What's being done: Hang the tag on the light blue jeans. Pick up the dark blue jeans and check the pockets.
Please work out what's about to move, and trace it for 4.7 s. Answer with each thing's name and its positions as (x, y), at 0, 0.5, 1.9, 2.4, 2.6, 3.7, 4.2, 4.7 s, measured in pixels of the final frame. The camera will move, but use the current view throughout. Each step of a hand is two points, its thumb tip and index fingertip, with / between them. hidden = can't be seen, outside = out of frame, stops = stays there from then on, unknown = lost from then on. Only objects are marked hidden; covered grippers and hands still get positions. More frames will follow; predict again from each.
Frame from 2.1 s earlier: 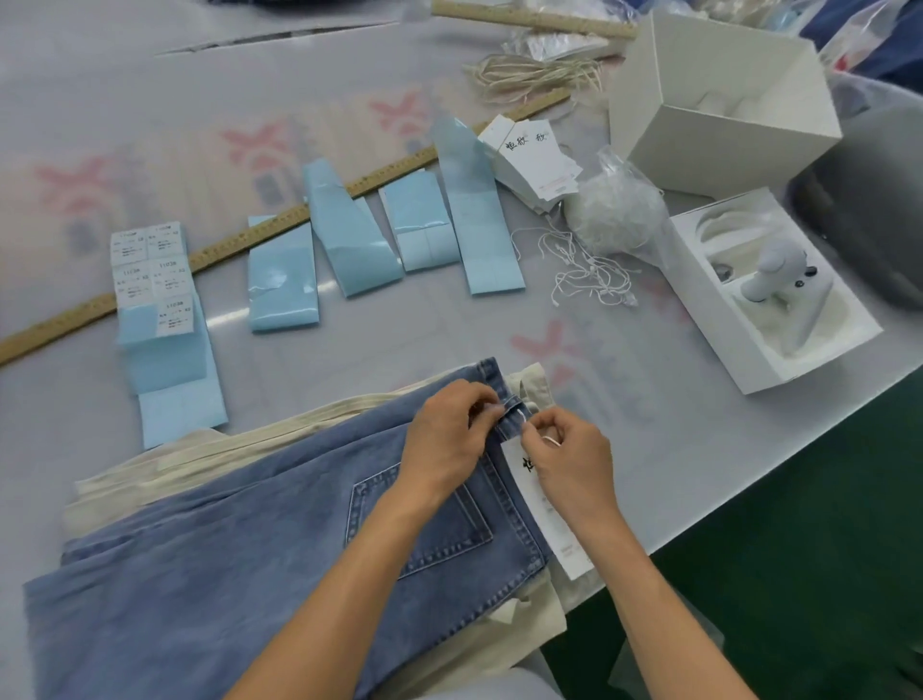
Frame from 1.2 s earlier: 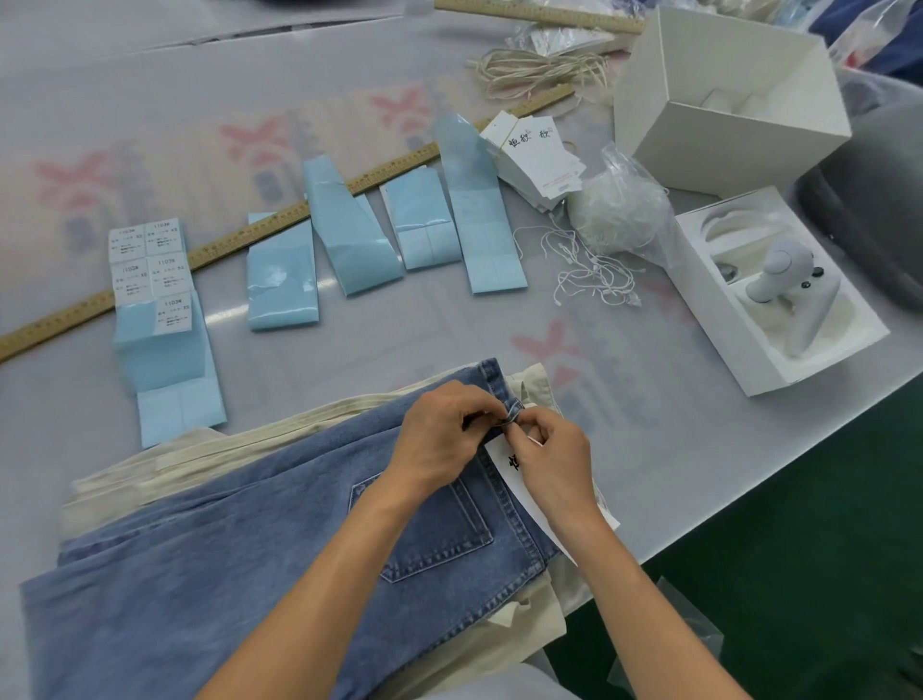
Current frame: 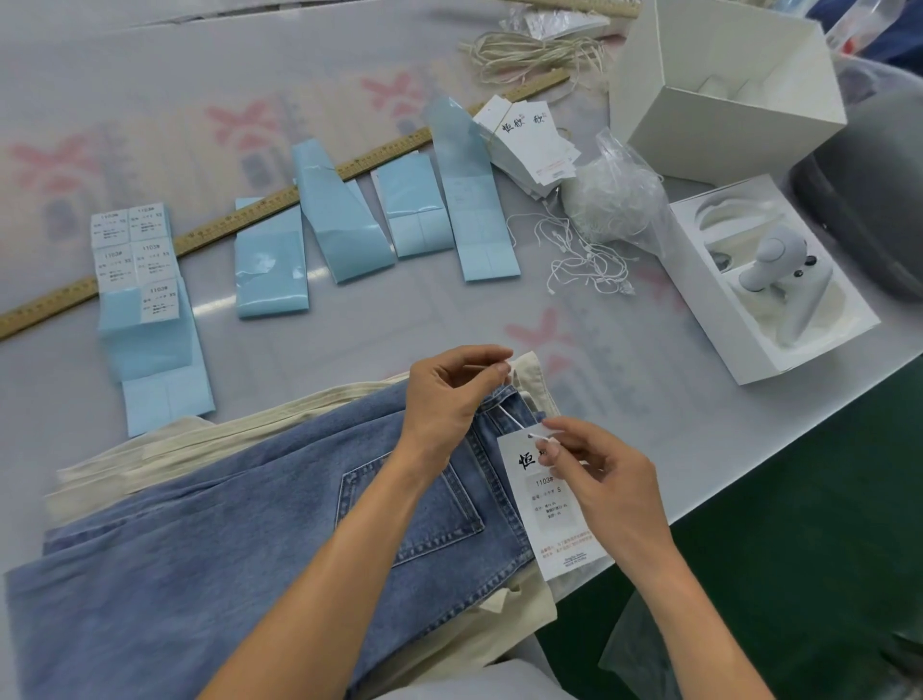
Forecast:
white paper hang tag: (549, 501) (551, 381) (536, 374) (527, 365) (423, 384) hidden hidden hidden
white tag string: (515, 416) (527, 411) (507, 404) (488, 429) (467, 427) (449, 443) hidden hidden
left hand: (503, 370)/(506, 354) (519, 403)/(514, 388) (505, 404)/(503, 401) (493, 471)/(500, 461) (404, 450)/(366, 408) (59, 582)/(14, 575) outside outside
right hand: (544, 448)/(544, 427) (534, 411)/(531, 398) (510, 405)/(508, 397) (537, 375)/(566, 340) (460, 380)/(443, 370) unknown

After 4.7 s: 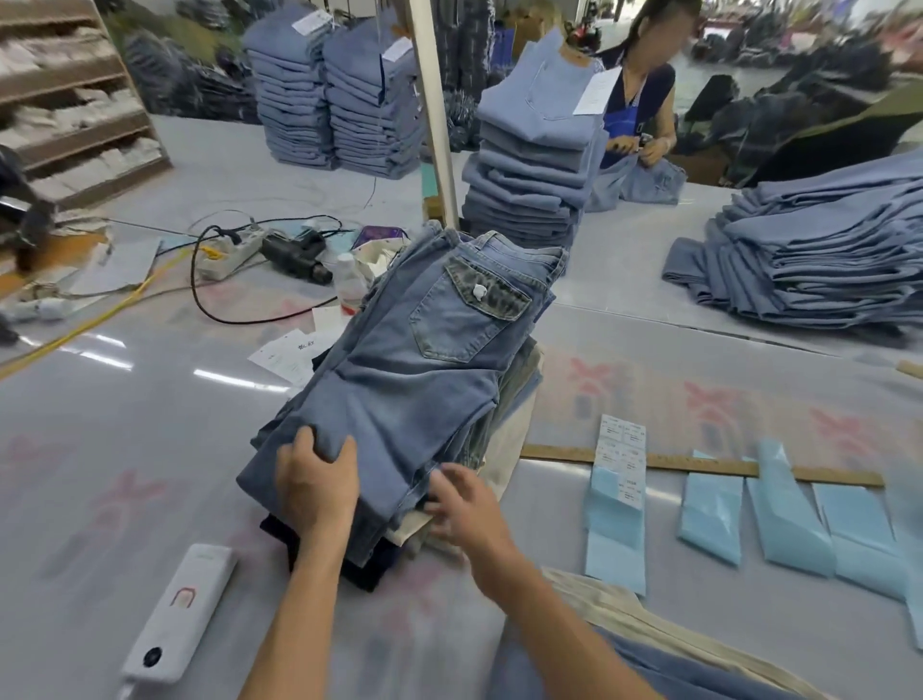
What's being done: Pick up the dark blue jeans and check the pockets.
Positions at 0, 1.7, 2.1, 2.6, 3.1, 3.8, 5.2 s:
dark blue jeans with patterned pocket flap: (404, 375) outside outside outside outside outside outside
right hand: (423, 476)/(426, 471) outside outside outside outside outside outside

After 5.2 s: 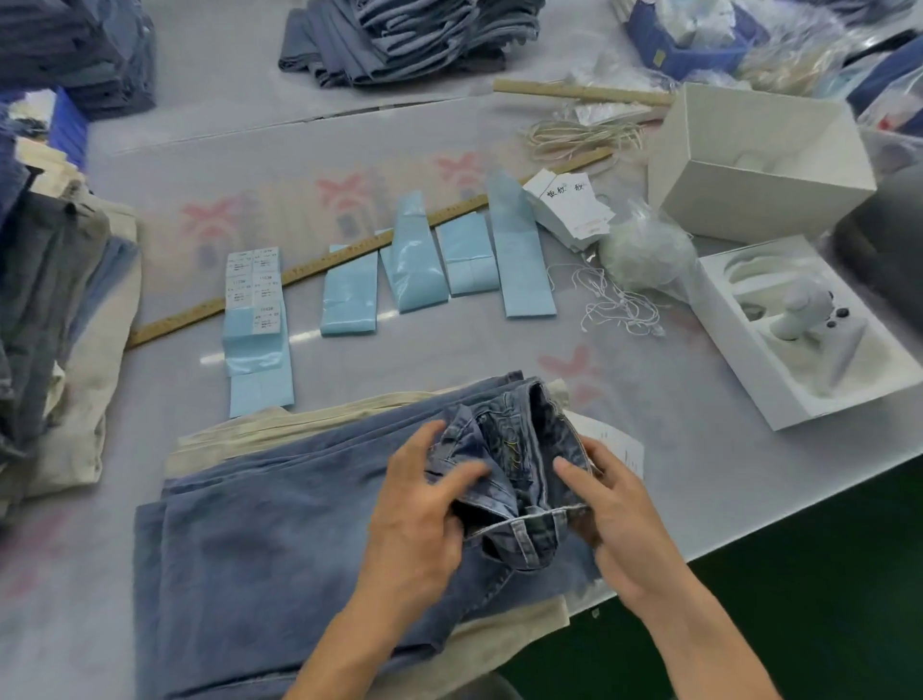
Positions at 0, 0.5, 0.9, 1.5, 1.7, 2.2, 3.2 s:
dark blue jeans with patterned pocket flap: (382, 541) (368, 552) (363, 555) (373, 550) (369, 552) (367, 553) (375, 543)
left hand: (446, 515)/(492, 463) (461, 474)/(467, 468) (463, 474)/(477, 484) (448, 460)/(457, 487) (442, 472)/(464, 484) (435, 474)/(455, 481) (502, 600)/(516, 481)
right hand: (557, 461)/(550, 440) (546, 531)/(547, 457) (532, 532)/(533, 491) (491, 510)/(505, 502) (443, 514)/(465, 492) (460, 508)/(460, 494) (529, 546)/(543, 522)

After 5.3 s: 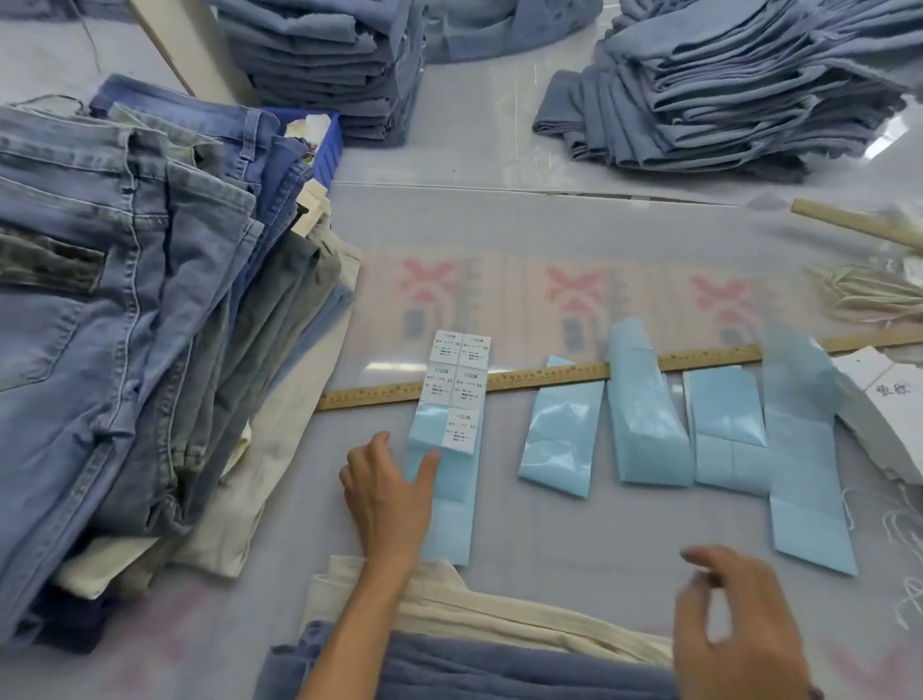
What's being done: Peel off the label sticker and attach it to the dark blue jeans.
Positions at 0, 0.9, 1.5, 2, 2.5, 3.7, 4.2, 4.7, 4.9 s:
blue backing sheet with white labels: (448, 430) (451, 416) (449, 423) (444, 432) (445, 436) (446, 445) (442, 451) (441, 415) (441, 415)
white label sticker: (460, 430) (459, 423) (457, 432) (447, 442) (453, 445) (470, 451) (552, 416) outside outside
left hand: (431, 457)/(391, 443) (429, 447)/(418, 442) (444, 449)/(428, 432) (436, 454)/(420, 439) (430, 449)/(432, 449) (424, 456)/(415, 445) (416, 468)/(402, 455) (727, 501)/(723, 497) (888, 498)/(900, 491)
right hand: (683, 558)/(659, 533) (456, 447)/(454, 427) (450, 451)/(451, 442) (445, 466)/(441, 461) (448, 467)/(448, 439) (481, 442)/(476, 443) (575, 420)/(569, 422) outside outside

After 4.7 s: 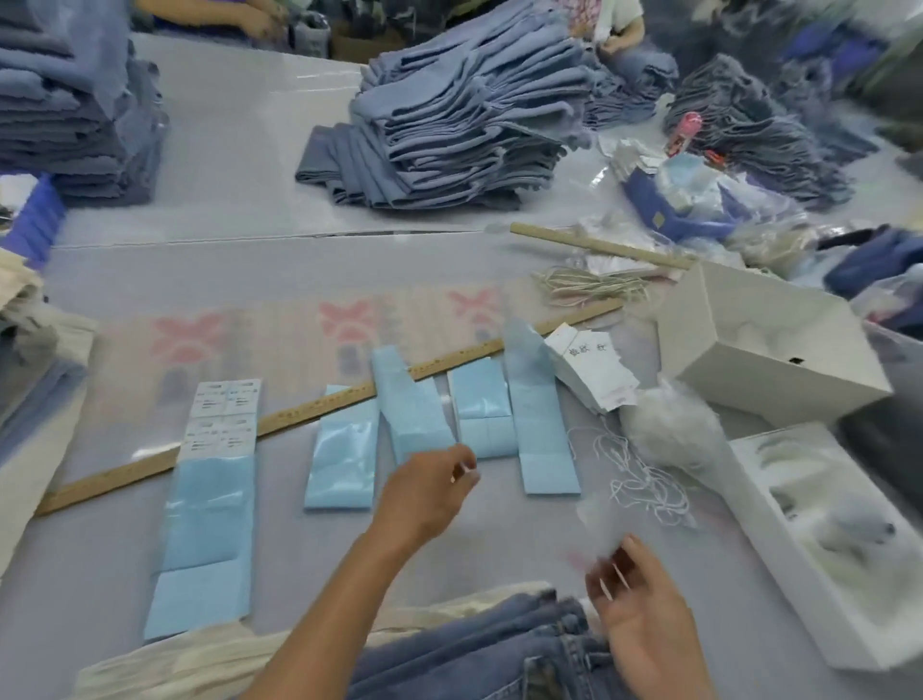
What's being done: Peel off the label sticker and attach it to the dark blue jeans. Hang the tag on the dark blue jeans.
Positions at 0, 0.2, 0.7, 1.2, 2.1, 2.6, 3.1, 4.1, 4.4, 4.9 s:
white label sticker: (600, 522) (637, 542) (686, 514) (682, 530) (622, 599) (532, 681) outside outside outside outside
white paper hang tag: hidden hidden (616, 364) (633, 384) outside outside outside outside outside outside
left hand: (470, 466)/(470, 463) (577, 428)/(584, 421) (605, 397)/(605, 400) (619, 363)/(612, 373) outside outside outside outside outside outside
right hand: (613, 542)/(614, 541) (647, 560)/(647, 558) (690, 535)/(692, 536) (684, 547)/(690, 547) (620, 604)/(620, 612) (568, 697)/(563, 699) outside outside outside outside

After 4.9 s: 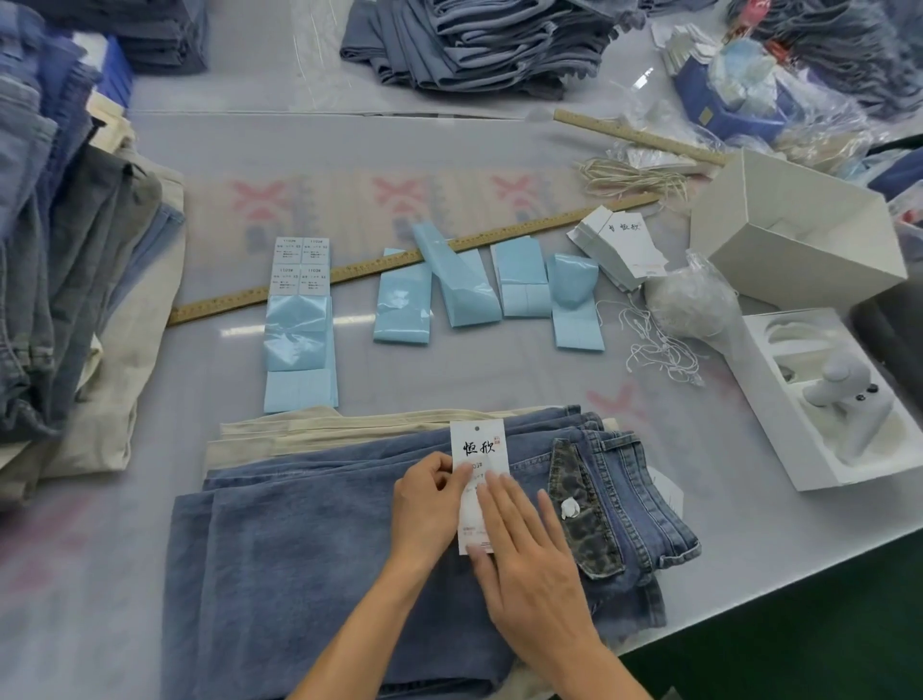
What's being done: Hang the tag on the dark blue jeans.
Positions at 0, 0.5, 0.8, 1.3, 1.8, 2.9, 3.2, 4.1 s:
white label sticker: (477, 488) (484, 481) (518, 447) (520, 444) (517, 447) (517, 452) (510, 466) (498, 482)
white paper hang tag: (480, 486) (485, 485) (518, 449) (520, 447) (517, 450) (517, 456) (509, 470) (499, 484)
white tag string: hidden hidden (643, 356) (638, 388) (674, 358) (627, 372) (606, 406) (547, 503)
left hand: (468, 463)/(470, 481) (466, 462)/(473, 471) (503, 425)/(511, 422) (504, 427)/(507, 420) (503, 430)/(510, 432) (503, 432)/(505, 424) (491, 458)/(476, 410) (464, 455)/(459, 430)
right hand: (476, 541)/(488, 485) (569, 433)/(564, 411) (643, 366)/(639, 364) (639, 422)/(636, 418) (687, 351)/(684, 332) (623, 360)/(621, 349) (527, 506)/(516, 495) (505, 420)/(502, 422)

